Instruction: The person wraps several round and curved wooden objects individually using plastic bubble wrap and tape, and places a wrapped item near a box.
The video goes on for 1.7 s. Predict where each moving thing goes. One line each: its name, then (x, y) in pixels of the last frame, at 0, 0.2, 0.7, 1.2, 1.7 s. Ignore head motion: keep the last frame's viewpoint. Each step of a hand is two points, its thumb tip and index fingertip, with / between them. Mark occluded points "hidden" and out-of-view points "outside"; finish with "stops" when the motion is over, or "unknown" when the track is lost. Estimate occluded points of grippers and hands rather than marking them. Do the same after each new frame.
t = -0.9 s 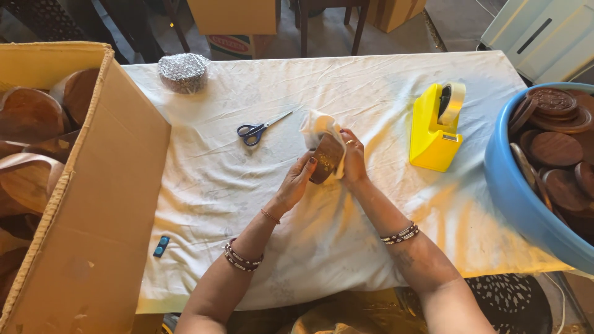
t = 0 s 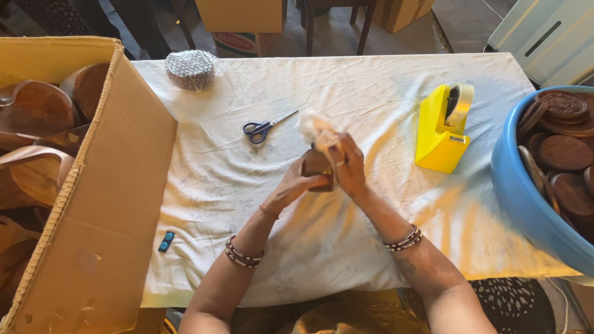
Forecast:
small dark wooden block: (318, 170) (322, 181) (334, 166) (323, 166) hidden
white wiping cloth: (320, 133) (305, 156) (325, 133) (318, 135) (297, 162)
left hand: (322, 174)/(325, 154) (327, 190)/(326, 162) (330, 197)/(335, 164) (326, 188)/(322, 184) (327, 189)/(320, 186)
right hand: (335, 142)/(329, 136) (319, 166)/(314, 158) (347, 140)/(338, 136) (333, 145)/(328, 139) (307, 173)/(301, 164)

